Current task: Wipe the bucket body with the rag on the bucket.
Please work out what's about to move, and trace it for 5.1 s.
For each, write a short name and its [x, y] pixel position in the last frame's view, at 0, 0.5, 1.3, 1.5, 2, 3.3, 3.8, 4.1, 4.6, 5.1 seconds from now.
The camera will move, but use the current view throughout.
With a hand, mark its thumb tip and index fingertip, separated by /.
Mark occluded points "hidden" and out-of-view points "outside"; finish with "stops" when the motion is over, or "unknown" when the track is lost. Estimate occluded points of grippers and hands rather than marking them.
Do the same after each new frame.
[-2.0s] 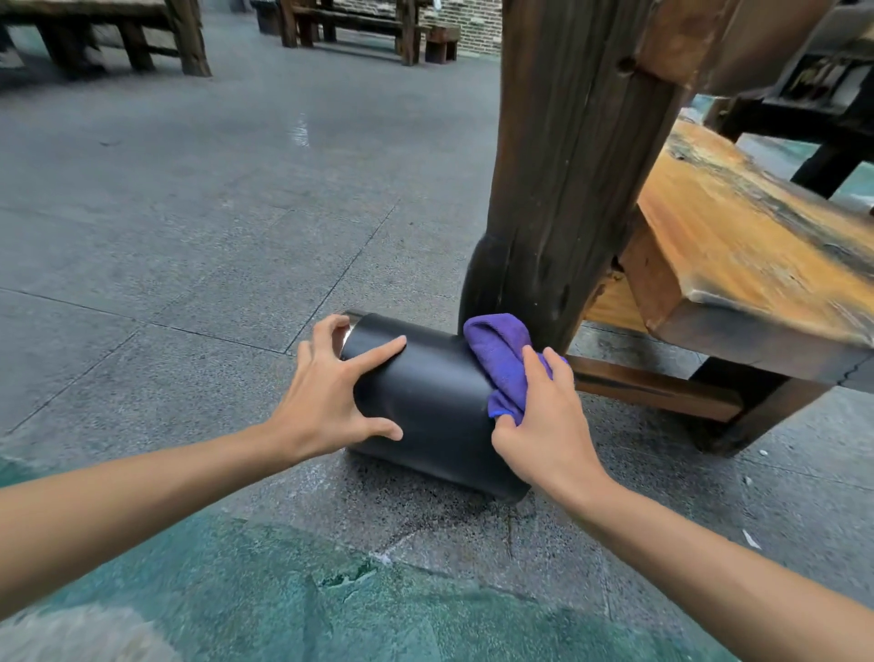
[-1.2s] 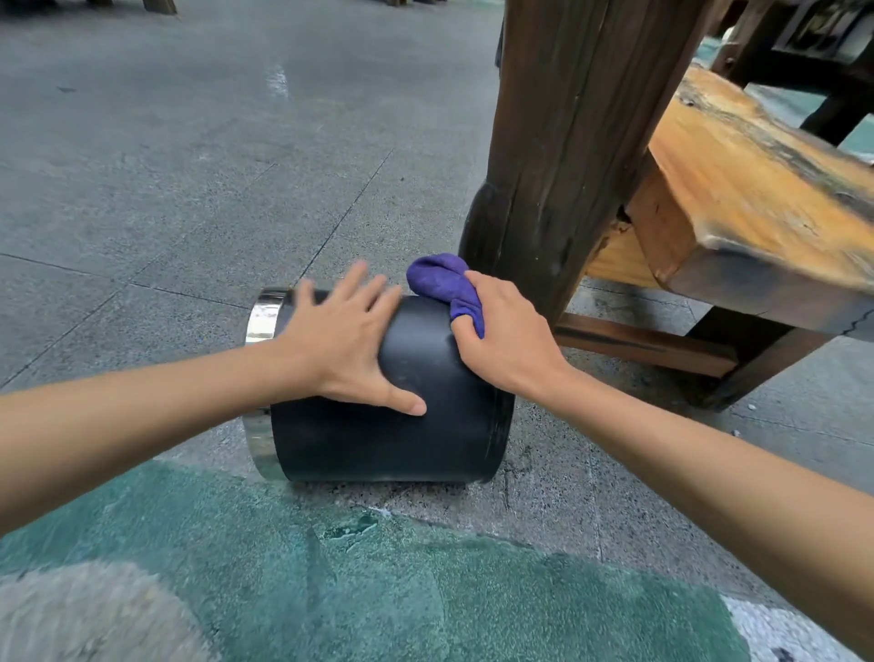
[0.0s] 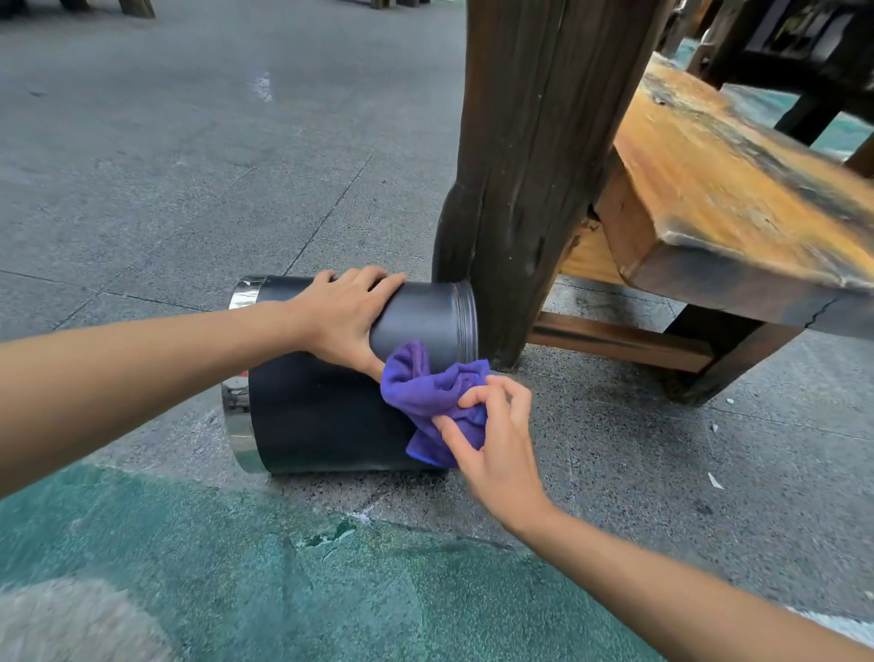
black bucket with silver rim: [352, 375] [354, 374] [348, 436] [349, 437] [343, 437] [343, 435] [344, 435] [344, 436] [345, 435] [357, 427]
purple rag: [434, 399] [425, 410] [430, 378] [417, 372] [431, 431] [477, 540] [482, 498] [475, 396] [468, 392] [464, 351]
left hand: [398, 381]/[399, 274] [334, 390]/[269, 296] [303, 378]/[279, 343] [334, 401]/[329, 350] [374, 536]/[370, 358] [371, 528]/[371, 353] [368, 530]/[371, 357] [367, 533]/[372, 359] [365, 511]/[351, 366] [346, 450]/[300, 355]
right hand: [440, 424]/[461, 408] [446, 427]/[467, 412] [433, 370]/[451, 357] [437, 371]/[439, 345] [448, 446]/[441, 394] [497, 575]/[475, 542] [472, 485]/[464, 459] [479, 362]/[471, 345] [460, 401]/[479, 368] [459, 383]/[482, 340]

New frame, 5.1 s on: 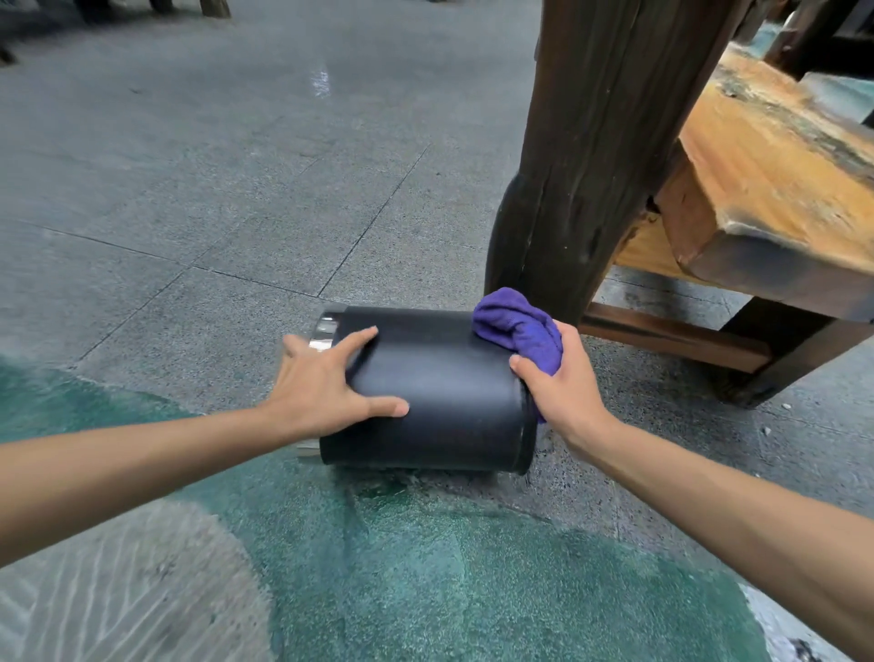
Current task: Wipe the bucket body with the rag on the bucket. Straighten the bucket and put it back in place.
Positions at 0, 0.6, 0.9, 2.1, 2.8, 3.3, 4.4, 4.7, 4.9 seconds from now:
black bucket with silver rim: [419, 390] [424, 380] [424, 374] [423, 355] [425, 348] [434, 344] [438, 401] [446, 406] [446, 404]
purple rag: [519, 330] [504, 293] [498, 283] [498, 278] [506, 418] [537, 397] [586, 387] [596, 379] [599, 381]
left hand: [412, 407]/[372, 324] [440, 334]/[397, 302] [479, 412]/[448, 303] [480, 375]/[452, 291] [428, 327]/[410, 259] [385, 299]/[363, 254] [552, 410]/[595, 372] [579, 410]/[573, 385] [389, 307]/[370, 276]
right hand: [513, 359]/[536, 321] [515, 315]/[517, 299] [506, 289]/[518, 278] [498, 303]/[495, 279] [531, 443]/[532, 439] [552, 414]/[539, 394] [564, 340]/[551, 320] [559, 323]/[558, 317] [561, 370]/[550, 327]

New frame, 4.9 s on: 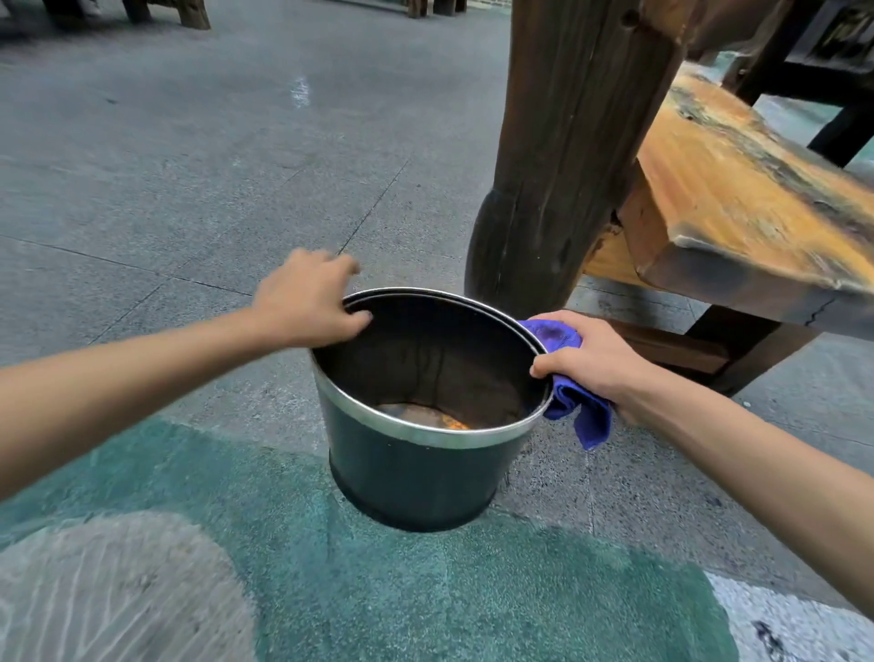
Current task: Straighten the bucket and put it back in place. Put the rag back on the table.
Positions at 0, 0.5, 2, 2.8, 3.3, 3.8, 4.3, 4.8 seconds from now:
black bucket with silver rim: [426, 407] [420, 379] [427, 346] [427, 346] [427, 346] [427, 346] hidden hidden
purple rag: [568, 382] [546, 332] hidden hidden hidden hidden hidden hidden
left hand: [371, 316]/[352, 286] [322, 313]/[315, 324] unknown
right hand: [534, 373]/[523, 332] [520, 328]/[503, 289] unknown

